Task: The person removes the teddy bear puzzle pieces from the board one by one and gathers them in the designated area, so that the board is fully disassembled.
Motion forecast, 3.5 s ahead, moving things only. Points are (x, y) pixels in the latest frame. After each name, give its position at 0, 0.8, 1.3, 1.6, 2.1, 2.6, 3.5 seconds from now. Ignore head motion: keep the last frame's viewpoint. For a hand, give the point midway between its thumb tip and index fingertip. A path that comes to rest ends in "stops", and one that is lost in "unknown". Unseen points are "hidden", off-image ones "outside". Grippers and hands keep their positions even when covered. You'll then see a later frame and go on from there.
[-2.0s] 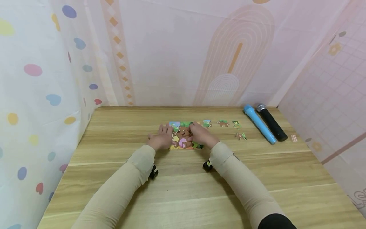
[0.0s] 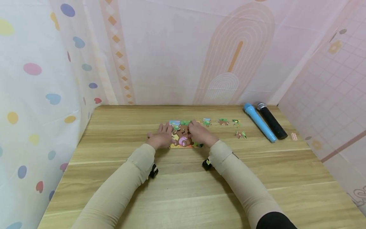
brown bear face puzzle piece: (186, 132) (186, 133) (187, 133) (187, 132) (188, 130) (188, 130) (202, 130)
right hand: (180, 133) (181, 132) (180, 132) (179, 132) (179, 133) (179, 133) (190, 132)

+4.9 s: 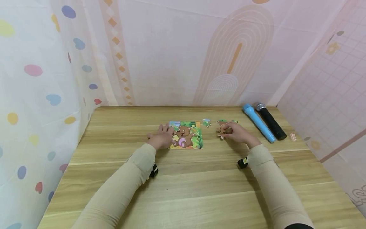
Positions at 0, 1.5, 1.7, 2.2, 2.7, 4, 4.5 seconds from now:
right hand: (213, 134) (214, 128) (205, 127) (174, 135) (170, 135) stops

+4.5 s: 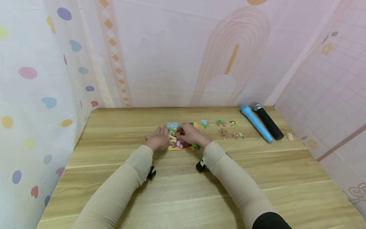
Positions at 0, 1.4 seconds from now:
brown and yellow bear arm puzzle piece: (177, 134) (206, 130)
right hand: (169, 133) (198, 129)

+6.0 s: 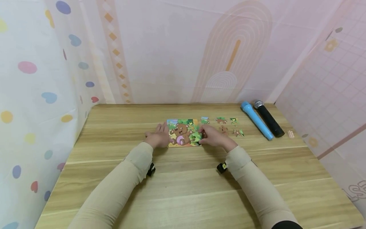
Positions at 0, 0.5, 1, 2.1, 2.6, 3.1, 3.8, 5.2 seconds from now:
green leafy corner puzzle piece: (197, 137) (209, 137) (219, 138) (240, 145) (244, 145) stops
right hand: (191, 137) (201, 137) (212, 138) (232, 145) (235, 145) (236, 145) (237, 145) (181, 140)

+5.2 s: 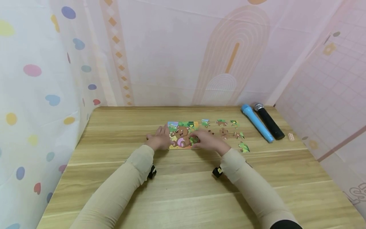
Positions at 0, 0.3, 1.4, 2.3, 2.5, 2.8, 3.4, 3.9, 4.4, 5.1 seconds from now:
pink and brown bear belly puzzle piece: (184, 143) (184, 143) (184, 143) (184, 142) (190, 141) (202, 142) (221, 144) (227, 146) (227, 145) hidden
right hand: (182, 142) (179, 142) (178, 143) (179, 141) (184, 142) (196, 143) (215, 145) (221, 147) (221, 146) (191, 142)

